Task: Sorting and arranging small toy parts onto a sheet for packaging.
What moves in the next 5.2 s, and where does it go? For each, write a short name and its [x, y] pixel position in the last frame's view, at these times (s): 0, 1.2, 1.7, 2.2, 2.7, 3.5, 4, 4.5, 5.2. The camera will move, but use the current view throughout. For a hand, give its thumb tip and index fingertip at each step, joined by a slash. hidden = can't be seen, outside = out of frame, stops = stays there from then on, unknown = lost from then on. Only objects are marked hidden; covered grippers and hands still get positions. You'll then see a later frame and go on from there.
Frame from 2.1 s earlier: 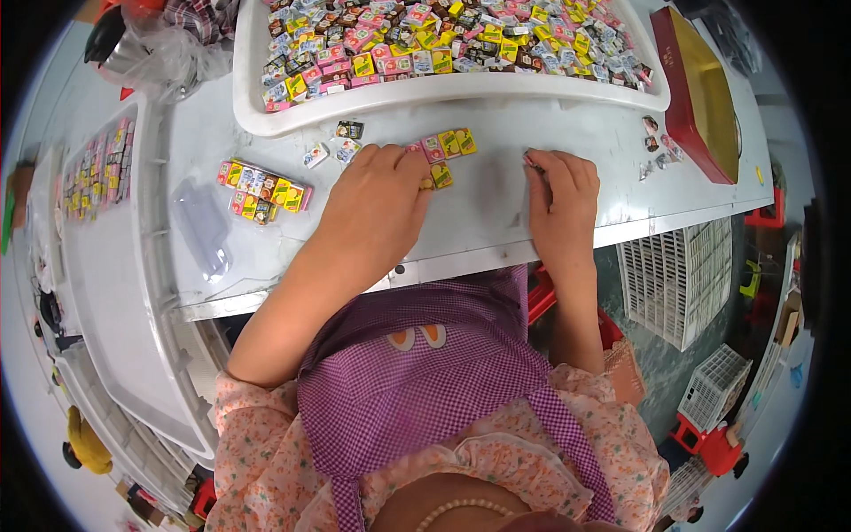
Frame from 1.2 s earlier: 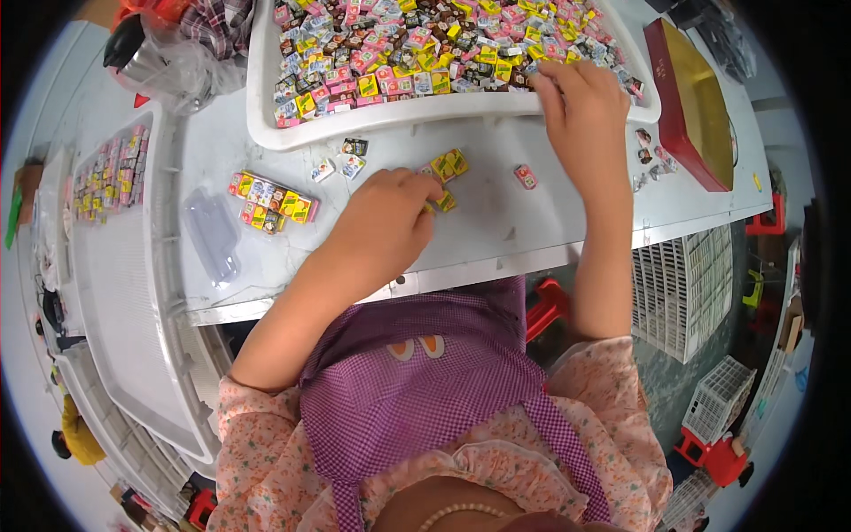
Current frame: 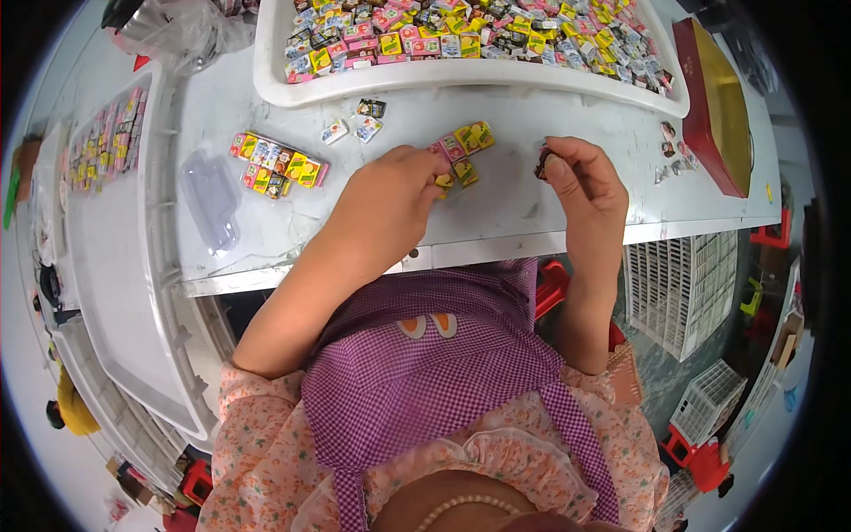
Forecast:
clear blister tray of yellow, pink and brown mini boxes: [453, 156] [460, 178] [453, 173] [453, 177] [459, 178] [450, 175] [438, 180] [452, 182] [458, 183]
brown mini box: [543, 164] hidden hidden hidden hidden [433, 199] [436, 201] [439, 202] [444, 203]
left hand: [436, 189]/[438, 174] [438, 225]/[450, 208] [442, 224]/[465, 207] [415, 192]/[427, 179] [441, 198]/[442, 190] [392, 182]/[390, 172] [391, 198]/[399, 176] [368, 206]/[375, 167] [407, 212]/[404, 137]
right hand: [547, 162]/[546, 139] [482, 181]/[475, 163] stops

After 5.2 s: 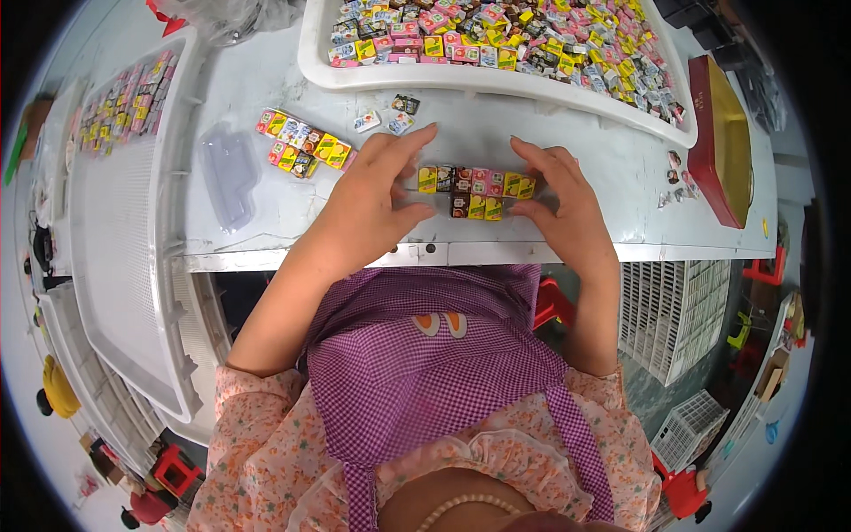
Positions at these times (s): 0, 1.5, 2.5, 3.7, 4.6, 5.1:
clear blister tray of yellow, pink and brown mini boxes: [476, 188] [391, 191] [317, 130] [274, 111] [261, 116] [261, 116]
clear plastic blister tray: hidden hidden hidden hidden [296, 267] [366, 220]
stack of empty clear blister trays: [230, 176] [230, 176] [230, 176] [230, 176] [324, 271] [367, 232]
brown mini box: [460, 205] [390, 230] [285, 142] [252, 131] [239, 135] [239, 135]
left hand: [424, 210]/[431, 137] [321, 229]/[330, 214] [286, 93]/[286, 101] [234, 96]/[233, 85] [285, 260]/[296, 194] [346, 219]/[355, 155]
right hand: [516, 216]/[510, 145] [416, 205]/[403, 163] [399, 195]/[391, 168] [319, 133]/[328, 96] [347, 248]/[324, 225] [404, 212]/[397, 192]

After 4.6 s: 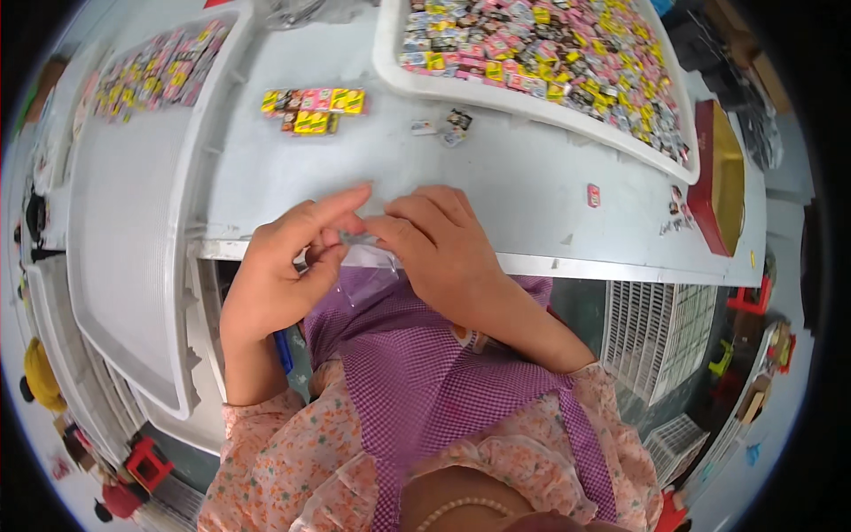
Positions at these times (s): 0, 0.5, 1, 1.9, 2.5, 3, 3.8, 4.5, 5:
clear plastic blister tray: [368, 259] [428, 223] [424, 235] [518, 196] [518, 196] [514, 201] [539, 194] [542, 209] [528, 218]
stack of empty clear blister trays: [366, 270] [407, 236] [406, 250] [302, 197] [296, 191] stops
pink mini box: [593, 196] [593, 196] [593, 196] [592, 199] [545, 201] [547, 215] [551, 203] hidden hidden
black mini box: [459, 120] [459, 120] [459, 120] [459, 120] [460, 121] [458, 133] [474, 142] [536, 216] [521, 214]
white mini box: [424, 128] [424, 128] [424, 128] [424, 128] hidden hidden hidden hidden [490, 218]
left hand: [324, 256]/[351, 190] [389, 221]/[403, 161] [396, 240]/[403, 167] [261, 186]/[258, 174] [438, 140]/[457, 111] [441, 143]/[451, 122] [449, 152]/[460, 142] [508, 199]/[515, 187] [489, 205]/[510, 186]
right hand: [387, 250]/[373, 224] [440, 221]/[441, 201] [442, 223]/[445, 213] [566, 195]/[573, 178] [548, 213]/[548, 194] [535, 228]/[548, 206] [532, 203]/[551, 178] [542, 217]/[535, 197] [528, 225]/[534, 200]

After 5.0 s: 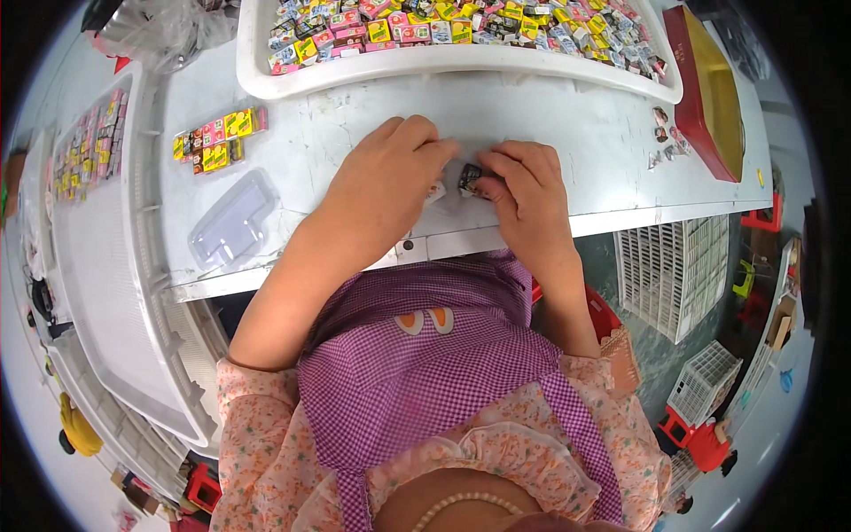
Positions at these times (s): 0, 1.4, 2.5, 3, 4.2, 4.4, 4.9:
clear plastic blister tray: [452, 194] [474, 194] hidden hidden [461, 183] [463, 189] [474, 199]
black mini box: [469, 178] [480, 167] [477, 173] [478, 186] [481, 172] [479, 178] [492, 187]
white and blue mini box: hidden hidden hidden hidden [443, 176] [450, 181] [473, 185]
white mini box: [435, 192] hidden hidden hidden [447, 197] [452, 201] [465, 205]
left hand: [430, 177]/[449, 150] [451, 187]/[455, 172] [453, 191]/[453, 173] [452, 189]/[455, 181] [431, 180]/[443, 164] [438, 179]/[451, 169] [445, 192]/[468, 179]
right hand: [485, 187]/[483, 159] [489, 177]/[478, 153] [486, 176]/[482, 154] [477, 200]/[480, 160] [479, 189]/[491, 163] [482, 195]/[492, 167] [474, 212]/[494, 167]

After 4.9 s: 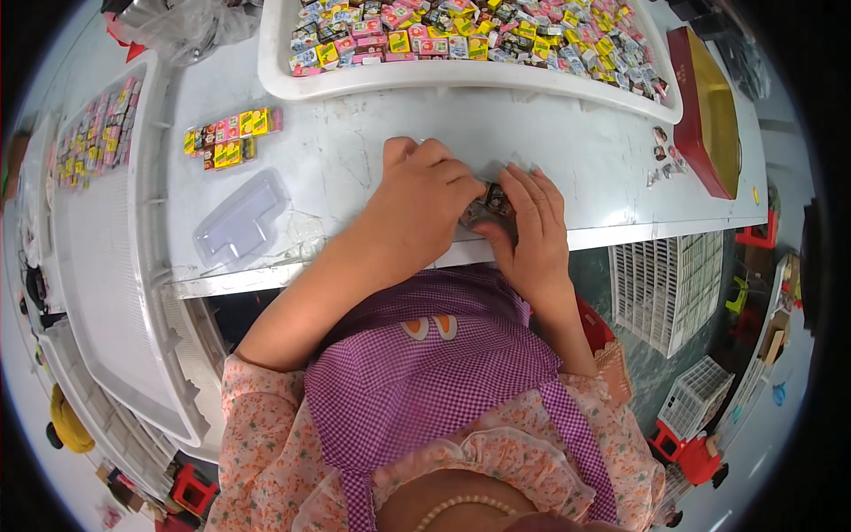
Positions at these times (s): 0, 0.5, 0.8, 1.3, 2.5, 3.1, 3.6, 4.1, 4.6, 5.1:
clear plastic blister tray: [481, 210] [472, 191] [465, 192] [456, 188] [456, 177] [456, 177] [456, 177] [432, 176] [425, 164] [423, 161]
black mini box: [497, 199] [489, 189] [479, 187] [479, 185] [488, 181] stops
white and blue mini box: [479, 197] [471, 179] stops
white mini box: [471, 215] [464, 211] [459, 208] [438, 191] [456, 169] stops
black mini box: hidden hidden hidden hidden hidden [557, 65] [485, 161] [433, 173] [435, 167] hidden
pink mini box: hidden hidden hidden hidden hidden [423, 19] [432, 144] [424, 156] [421, 158] [420, 149]
left hand: [451, 202]/[474, 191] [451, 223]/[463, 206] [438, 211]/[448, 198] [431, 203]/[436, 182] [423, 47]/[431, 33] [423, 29]/[425, 18] [418, 149]/[420, 138] [407, 163]/[411, 155] [398, 169]/[399, 167] [397, 113]/[398, 98]
right hand: [477, 223]/[499, 180] [498, 208]/[503, 181] [493, 200]/[495, 184] [489, 200]/[484, 174] [498, 45]/[509, 37] [572, 64]/[559, 51] [495, 154]/[488, 141] [445, 168]/[446, 159] [439, 180]/[443, 163] [444, 164]/[442, 149]

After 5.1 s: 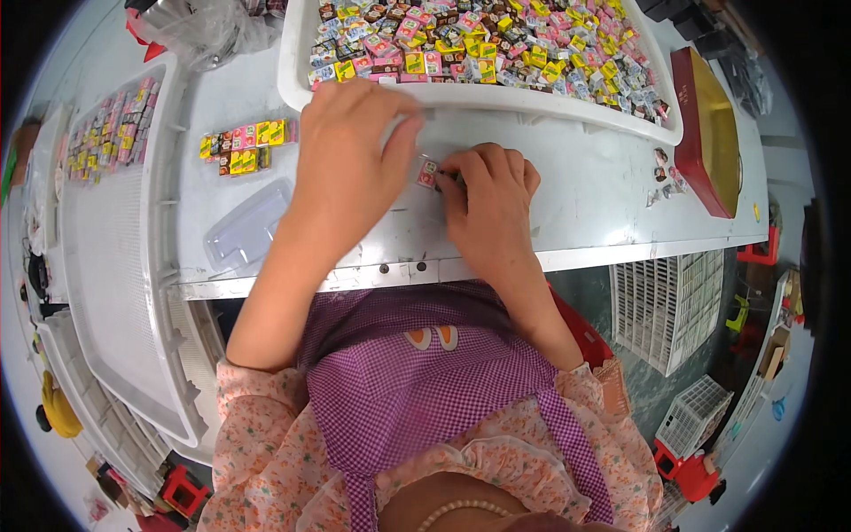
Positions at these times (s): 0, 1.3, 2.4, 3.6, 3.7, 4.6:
clear plastic blister tray: [432, 180] [462, 185] stops
dark brown mini box: hidden hidden hidden [516, 163] [504, 189] [460, 202]
white-blue and yellow mini boxes: hidden hidden hidden [411, 184] [420, 195] [444, 196]
left hand: [410, 132]/[411, 118] [415, 74]/[410, 58] [458, 73]/[469, 60] [417, 196]/[420, 166] [423, 206]/[423, 182] [434, 216]/[428, 213]
right hand: [452, 183]/[450, 169] [491, 27]/[490, 13] [537, 25]/[532, 21] [535, 161]/[526, 140] [521, 189]/[513, 170] [464, 230]/[464, 213]

